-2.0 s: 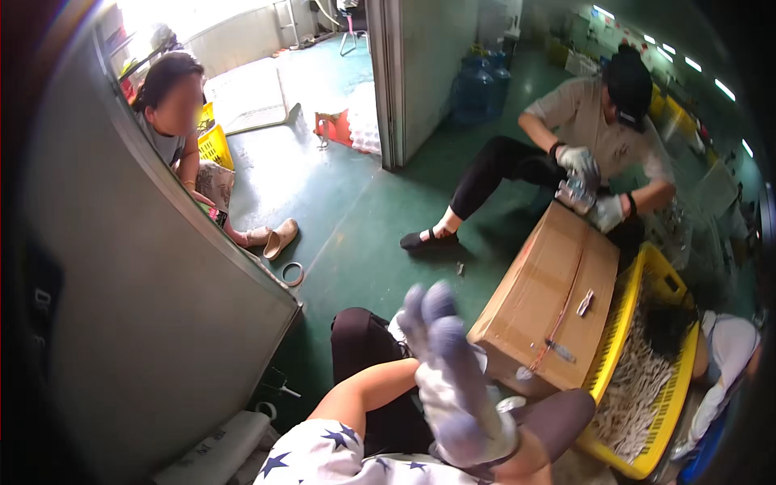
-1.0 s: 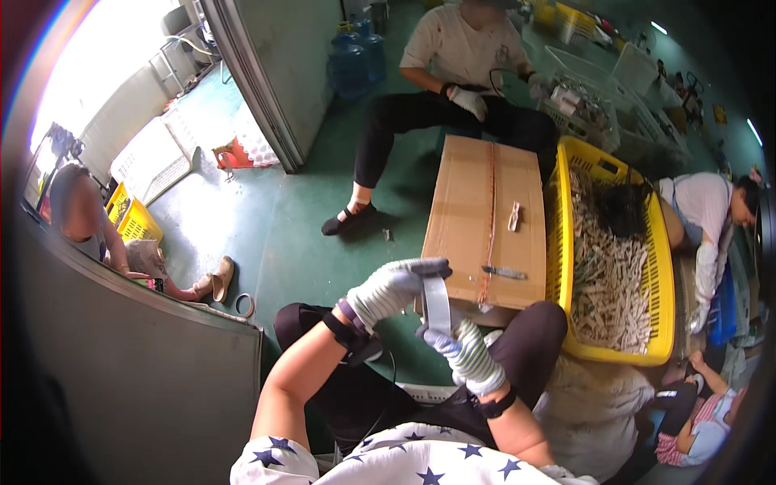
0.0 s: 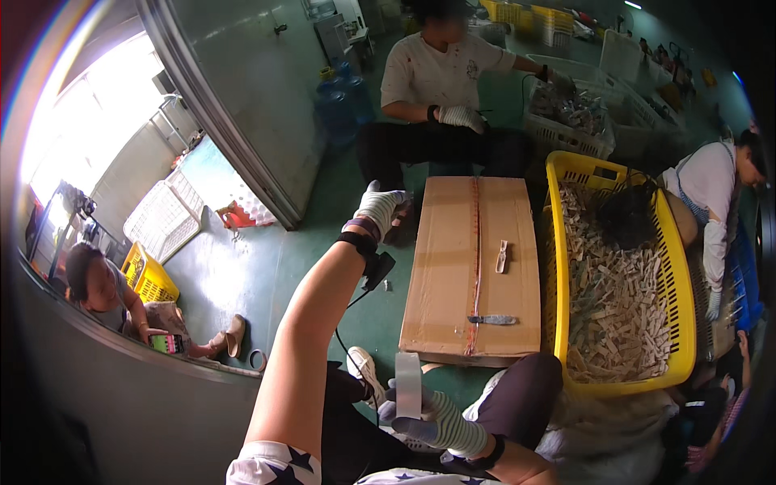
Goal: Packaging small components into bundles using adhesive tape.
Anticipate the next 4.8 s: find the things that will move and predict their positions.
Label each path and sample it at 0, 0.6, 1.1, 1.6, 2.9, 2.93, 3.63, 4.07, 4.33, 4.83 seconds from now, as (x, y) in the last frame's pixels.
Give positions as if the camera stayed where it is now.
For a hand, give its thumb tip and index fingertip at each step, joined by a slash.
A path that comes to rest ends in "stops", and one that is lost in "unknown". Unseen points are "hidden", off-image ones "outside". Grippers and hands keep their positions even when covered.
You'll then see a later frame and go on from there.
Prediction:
white tape roll: (407, 384) (438, 356) (446, 357) (430, 364) (414, 383) (407, 384) (398, 388) (389, 391) (403, 389) (416, 385)
bunch of light blue clothespins: hidden hidden hidden hidden hidden hidden hidden (560, 300) (611, 301) (500, 235)
left hand: (406, 194)/(382, 180) (429, 199)/(409, 188) (438, 198)/(417, 197) (426, 200)/(410, 202) (416, 376)/(426, 365) (413, 374)/(420, 362) (402, 363)/(403, 367) (400, 368)/(401, 366) (410, 373)/(412, 368) (421, 372)/(423, 363)
right hand: (394, 425)/(388, 393) (440, 382)/(423, 363) (457, 376)/(435, 358) (426, 395)/(413, 373) (414, 392)/(423, 375) (423, 392)/(433, 370) (571, 305)/(583, 276) (570, 310)/(577, 296) (603, 315)/(611, 300) (498, 259)/(499, 248)

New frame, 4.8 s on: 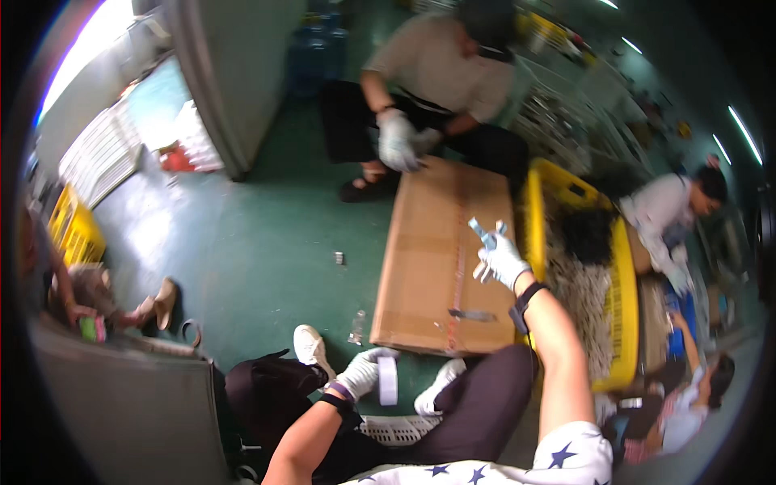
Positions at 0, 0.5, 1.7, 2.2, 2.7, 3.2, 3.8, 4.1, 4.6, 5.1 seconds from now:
white tape roll: (387, 380) (401, 368) (393, 369) (378, 378) (367, 384) (378, 381) (380, 382) (381, 383) (384, 384) (379, 382)
bunch of light blue clothespins: (486, 233) (487, 284) (487, 284) (487, 284) (487, 284) (487, 284) (487, 284) (487, 284) hidden hidden
bunch of blue clothespins: hidden hidden hidden hidden hidden (567, 311) (520, 259) (477, 240) stops
left hand: (391, 366)/(394, 356) (399, 363)/(406, 346) (395, 358)/(401, 345) (382, 357)/(383, 352) (374, 353)/(379, 355) (383, 361)/(384, 355) (387, 364)/(387, 357) (388, 364)/(388, 357) (390, 362)/(391, 358) (381, 358)/(385, 356)
right hand: (480, 256)/(480, 244) (584, 280)/(579, 269) (507, 377)/(500, 366) (563, 352)/(561, 343) (513, 332)/(515, 321) (559, 310)/(563, 305) (510, 256)/(513, 247) (496, 257)/(499, 259) (461, 297)/(487, 255) (533, 301)/(536, 286)

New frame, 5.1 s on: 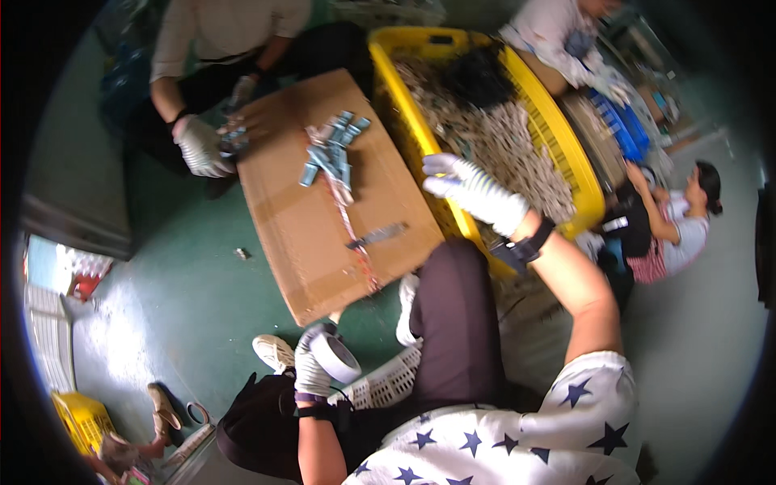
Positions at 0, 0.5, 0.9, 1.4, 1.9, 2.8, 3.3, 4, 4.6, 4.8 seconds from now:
white tape roll: (335, 358) (327, 357) (324, 357) (319, 358) (332, 356) (342, 342) (345, 358) (343, 359) (351, 342) (342, 345)
small shiny metal component: hidden hidden hidden hidden (541, 275) outside (363, 108) (343, 110) (348, 114) (348, 114)
left hand: (321, 333)/(323, 329) (309, 328)/(317, 324) (317, 319)/(330, 324) (319, 338)/(320, 334) (317, 332)/(317, 327) (332, 326)/(327, 316) (337, 337)/(334, 330) stops
right hand: (434, 185)/(430, 163) (521, 290)/(520, 289) (507, 334)/(507, 336) (479, 311)/(478, 307) (528, 283)/(532, 264) (424, 26)/(407, 2) (367, 128)/(364, 122) (345, 143)/(342, 119) (339, 176)/(338, 144) (354, 237)/(349, 212)

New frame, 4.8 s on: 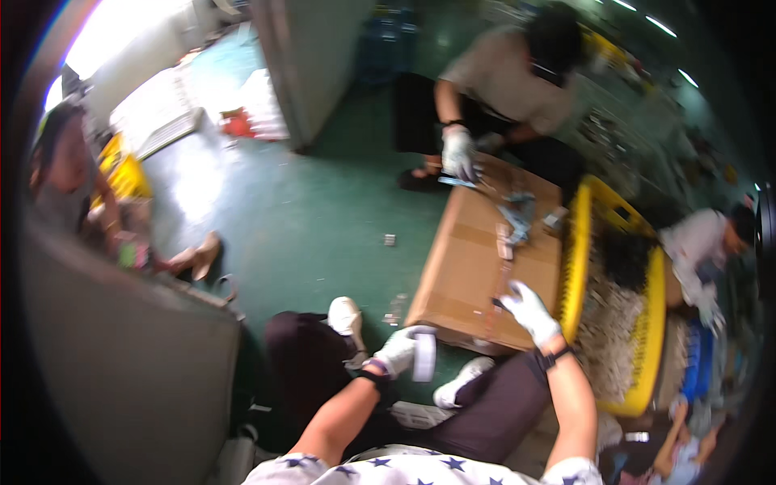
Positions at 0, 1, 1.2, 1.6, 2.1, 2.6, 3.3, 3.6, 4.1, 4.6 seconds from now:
left hand: (427, 345)/(433, 331) (441, 340)/(446, 328) stops
right hand: (501, 299)/(508, 281) (456, 350)/(479, 307) unknown

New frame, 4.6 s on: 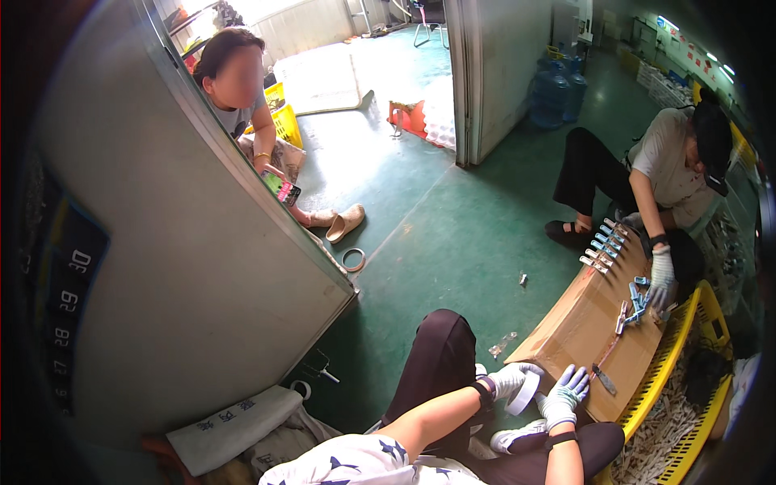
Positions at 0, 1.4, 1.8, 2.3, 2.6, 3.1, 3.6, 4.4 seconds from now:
white tape roll: (521, 392) (520, 389) (515, 391) (519, 392) (511, 387) stops
left hand: (536, 382)/(542, 375) (535, 381)/(541, 374) (531, 379)/(540, 373) (532, 382)/(540, 378) (529, 375)/(533, 372) (529, 368)/(531, 371) (522, 369)/(527, 368) (528, 371)/(531, 367)
right hand: (537, 398)/(576, 366) (538, 398)/(575, 366) (536, 397)/(574, 365) (541, 398)/(575, 370) (542, 389)/(568, 364) (550, 384)/(569, 364) (550, 381)/(568, 364) unknown

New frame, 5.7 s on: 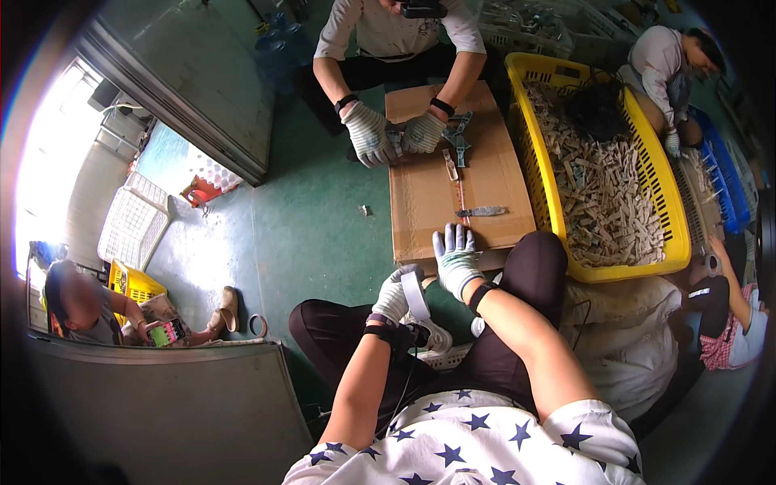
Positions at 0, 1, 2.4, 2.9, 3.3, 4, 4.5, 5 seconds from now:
white tape roll: (415, 296) (413, 296) (420, 291) (426, 295) (429, 298) (430, 296) (431, 295) (421, 287)
flat metal cutting blade: (483, 211) (483, 211) (475, 219) (438, 246) (431, 253) (430, 255) (430, 257) (422, 254)
left hand: (413, 271)/(416, 267) (410, 271)/(415, 268) (423, 268)/(422, 262) (429, 279)/(426, 268) (431, 283)/(429, 270) (431, 279)/(429, 268) (432, 282)/(431, 269) (421, 271)/(418, 259)

